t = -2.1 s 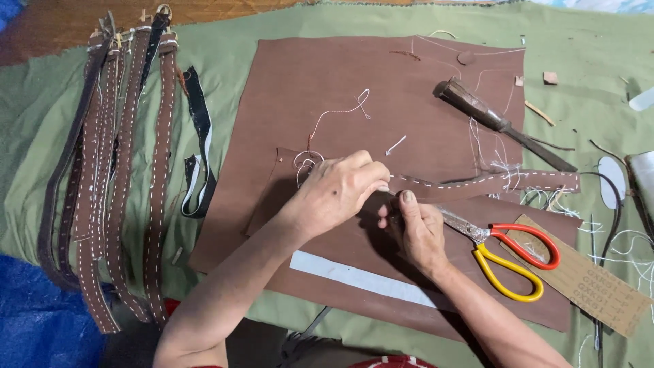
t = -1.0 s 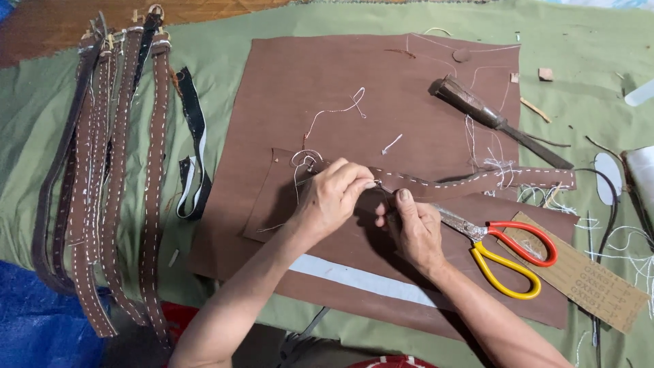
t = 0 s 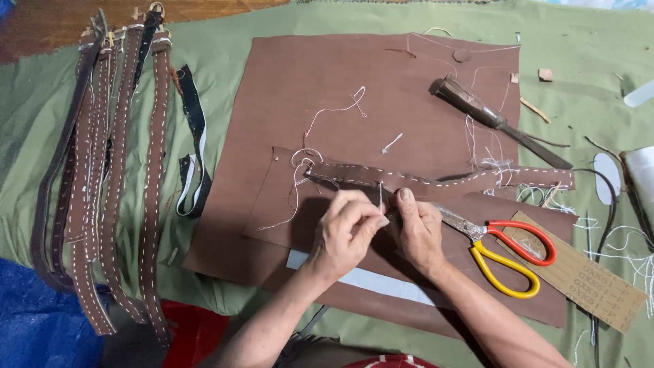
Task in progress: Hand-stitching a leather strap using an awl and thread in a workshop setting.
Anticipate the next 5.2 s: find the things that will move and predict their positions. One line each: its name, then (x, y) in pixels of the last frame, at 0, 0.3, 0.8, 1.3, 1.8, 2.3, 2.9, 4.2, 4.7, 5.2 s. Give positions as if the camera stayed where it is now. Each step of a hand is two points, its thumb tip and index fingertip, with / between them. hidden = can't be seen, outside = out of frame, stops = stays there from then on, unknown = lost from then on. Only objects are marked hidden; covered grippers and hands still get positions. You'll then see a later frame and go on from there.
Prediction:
brown leather strap with white stitching: (437, 188) (437, 188) (433, 190) (429, 183) (431, 181) (429, 179) (424, 170) (406, 165) (402, 159) (401, 160)
wooden-handled stitching awl: (395, 202) (394, 202) (390, 205) (393, 211) (396, 219) (393, 229) (385, 209) (385, 225) (383, 218) (381, 217)
white stitching thread: (381, 196) (377, 191) (372, 194) (376, 189) (382, 193) (380, 193) (365, 181) (365, 189) stops
left hand: (383, 215)/(378, 215) (365, 204)/(374, 213) (358, 180)/(359, 203) (369, 173)/(364, 207) (369, 176)/(361, 222) (364, 173)/(352, 213) (350, 163)/(359, 188) (353, 163)/(344, 191) (348, 159)/(345, 183) (347, 161)/(347, 183)
right hand: (402, 190)/(383, 218) (402, 191)/(389, 220) (396, 194)/(385, 223) (403, 189)/(380, 212) (408, 185)/(388, 207) (412, 188)/(382, 218) (385, 202)/(382, 207) (379, 213)/(370, 224) (375, 217)/(373, 220) (375, 217)/(371, 229)

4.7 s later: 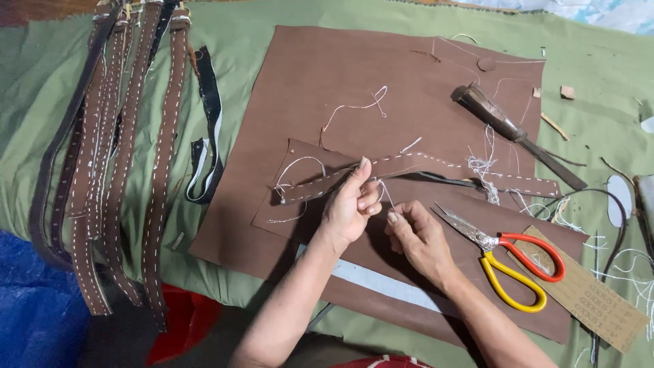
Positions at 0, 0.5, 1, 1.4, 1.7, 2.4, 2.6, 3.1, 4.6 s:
right hand: (389, 217)/(385, 220) (389, 217)/(384, 229) (388, 216)/(386, 223) (391, 217)/(389, 225) (392, 217)/(391, 225) (393, 214)/(392, 223) (393, 214)/(392, 223) (392, 216)/(392, 224) (402, 223)/(402, 224)

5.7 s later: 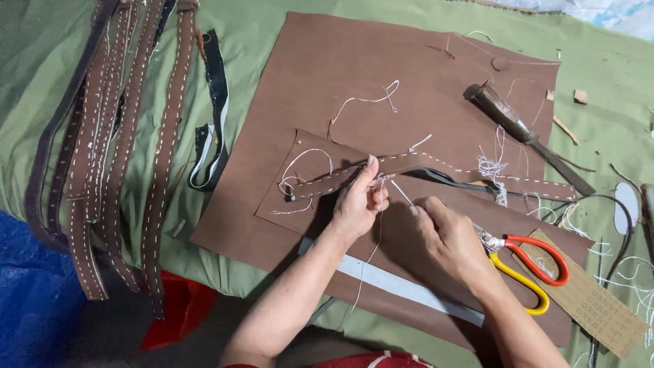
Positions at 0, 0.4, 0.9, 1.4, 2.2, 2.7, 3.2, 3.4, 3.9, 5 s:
wooden-handled stitching awl: (414, 208) (410, 202) (405, 202) (391, 219) (424, 269) (429, 215) (428, 216) (432, 212) (414, 207) (412, 206)
left hand: (371, 155)/(393, 173) (373, 151)/(383, 178) (375, 153)/(398, 172) (380, 158)/(383, 178) (376, 158)/(376, 178) (388, 168)/(391, 177) (397, 172)/(398, 184) (393, 172)/(397, 182) (391, 169)/(394, 177) (392, 171)/(389, 165)
right hand: (413, 213)/(409, 211) (414, 209)/(410, 208) (411, 205)/(406, 206) (392, 225)/(397, 234) (406, 282)/(420, 283) (428, 172)/(414, 184) (423, 176)/(426, 186) (437, 179)/(421, 191) (409, 206)/(405, 225) (409, 206)/(407, 223)

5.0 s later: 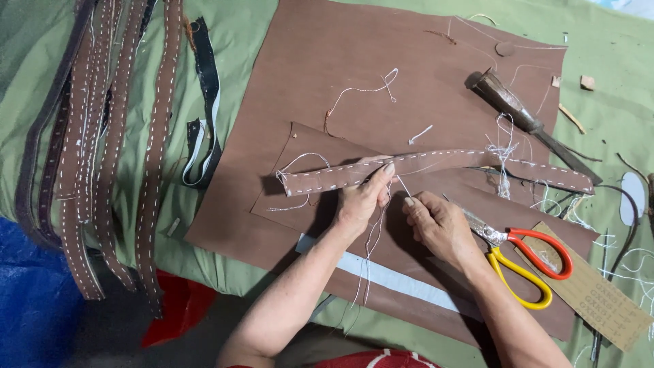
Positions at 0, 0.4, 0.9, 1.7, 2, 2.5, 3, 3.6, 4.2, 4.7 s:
brown leather strap with white stitching: (435, 159) (433, 160) (432, 161) (436, 166) (436, 168) (437, 189) (439, 189) (439, 196) (437, 194) (449, 201)
wooden-handled stitching awl: (412, 200) (411, 202) (409, 199) (412, 200) (414, 202) (423, 212) (440, 236) (438, 237) hidden hidden
white stitching thread: (375, 233) (375, 233) (377, 230) (392, 231) (394, 229) (406, 236) (407, 249) (413, 253) (373, 296) (381, 299)
left hand: (390, 164)/(388, 158) (383, 165)/(384, 168) (386, 163)/(386, 168) (393, 166)/(393, 171) (393, 169)/(394, 177) (413, 182)/(421, 200) (430, 191)/(429, 192) (427, 189)/(430, 195) (426, 190)/(435, 194) (432, 194)/(438, 201)
right hand: (409, 201)/(406, 218) (409, 203)/(407, 216) (409, 202)/(407, 210) (412, 201)/(408, 203) (414, 203)/(410, 206) (429, 215)/(421, 208) (475, 188)/(426, 159) (452, 189)/(430, 182) (455, 184)/(431, 173) (466, 195)/(437, 185)

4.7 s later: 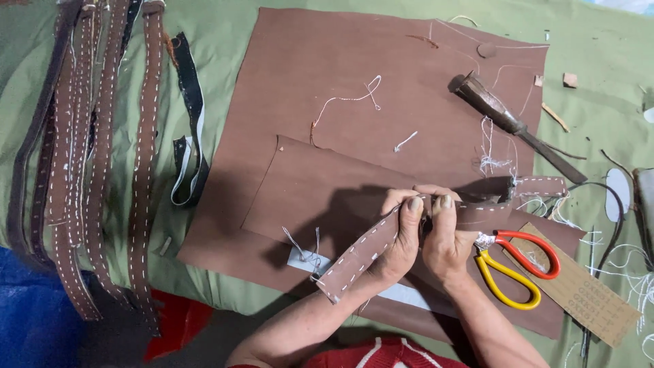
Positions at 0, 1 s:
brown leather strap with white stitching: (428, 204) (445, 215)
left hand: (410, 200)/(418, 205) (429, 203)/(434, 227)
right hand: (445, 198)/(417, 189) (463, 212)/(432, 203)

